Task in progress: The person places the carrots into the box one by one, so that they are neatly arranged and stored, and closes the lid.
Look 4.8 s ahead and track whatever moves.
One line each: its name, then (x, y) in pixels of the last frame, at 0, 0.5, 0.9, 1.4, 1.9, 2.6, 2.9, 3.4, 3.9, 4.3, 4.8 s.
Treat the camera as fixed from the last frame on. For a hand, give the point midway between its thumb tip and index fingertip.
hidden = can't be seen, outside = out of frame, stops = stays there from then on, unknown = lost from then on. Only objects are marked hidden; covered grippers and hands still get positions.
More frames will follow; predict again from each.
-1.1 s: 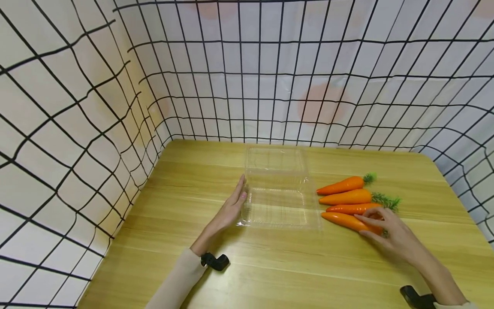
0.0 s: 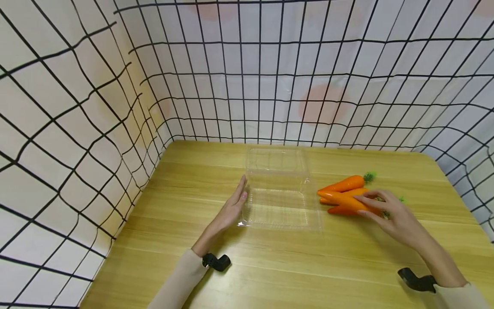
orange toy carrot: (347, 202) (323, 194) (305, 189) (286, 188) (279, 193) (273, 194) (272, 193) (271, 192) (276, 191) stops
right hand: (360, 207) (335, 198) (317, 192) (298, 189) (288, 192) (280, 192) (280, 193) (280, 191) (292, 185) (322, 186) (343, 196)

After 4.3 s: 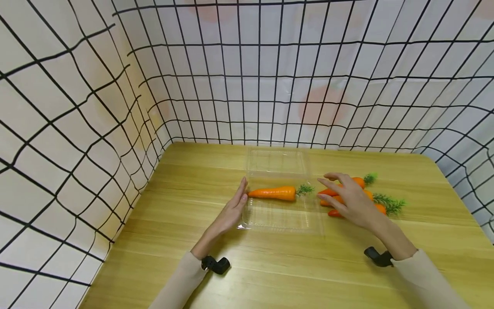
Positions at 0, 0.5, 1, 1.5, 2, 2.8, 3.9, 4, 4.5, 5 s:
red-orange toy carrot: (340, 214) (340, 214) (340, 214) (360, 212) (359, 215) (356, 212) (323, 196) (317, 196) (294, 199) (282, 199)
right hand: (322, 188) (343, 198) (354, 205) (358, 212) (360, 215) (358, 213) (333, 201) (327, 200) (301, 200) (287, 199)

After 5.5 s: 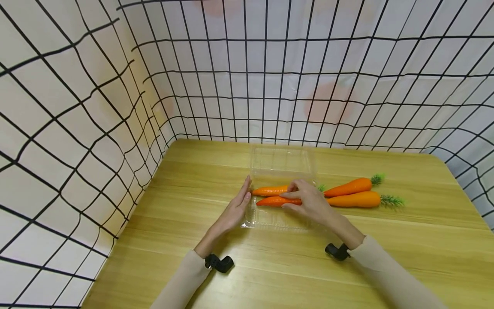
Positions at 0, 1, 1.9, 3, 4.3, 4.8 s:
right hand: (284, 201) (278, 201) (280, 198) (327, 190) (366, 198) (363, 200)

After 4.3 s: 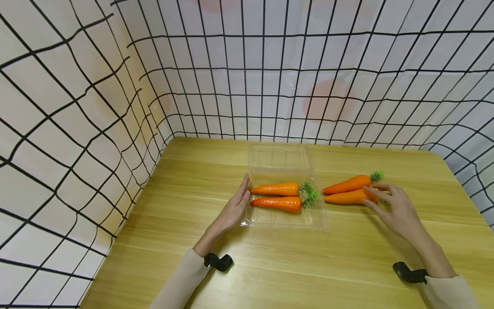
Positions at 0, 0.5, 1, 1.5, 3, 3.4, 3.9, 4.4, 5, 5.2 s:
orange toy carrot: (354, 197) (352, 197) (351, 200) (349, 200) (351, 184) (346, 181) (327, 184) (308, 189) (293, 202) (287, 205)
right hand: (365, 195) (362, 197) (359, 199) (356, 200) (361, 188) (358, 185) (339, 188) (321, 192) (303, 202) (298, 205)

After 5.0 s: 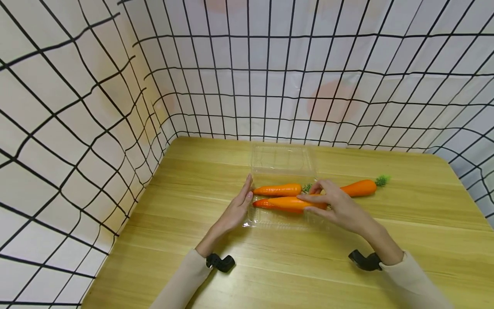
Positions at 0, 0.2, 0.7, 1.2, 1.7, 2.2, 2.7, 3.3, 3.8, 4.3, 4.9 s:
orange toy carrot: (296, 203) (290, 206) (285, 211) (283, 213) (281, 215) (281, 219) stops
right hand: (306, 204) (301, 206) (294, 210) (291, 212) (287, 214) (287, 215) (293, 208) (319, 194) (341, 189) (357, 187) (355, 192)

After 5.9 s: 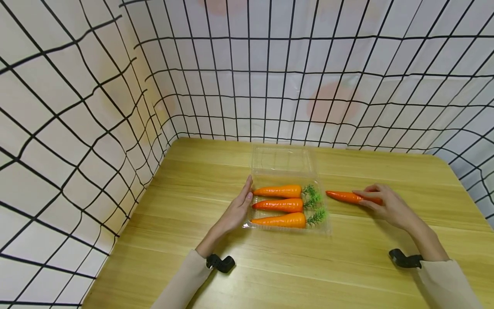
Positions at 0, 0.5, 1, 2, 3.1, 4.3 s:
red-orange toy carrot: (353, 198) (355, 189) (343, 186) (300, 196) (283, 210) (280, 210)
right hand: (359, 198) (362, 191) (352, 189) (310, 196) (288, 210) (289, 205)

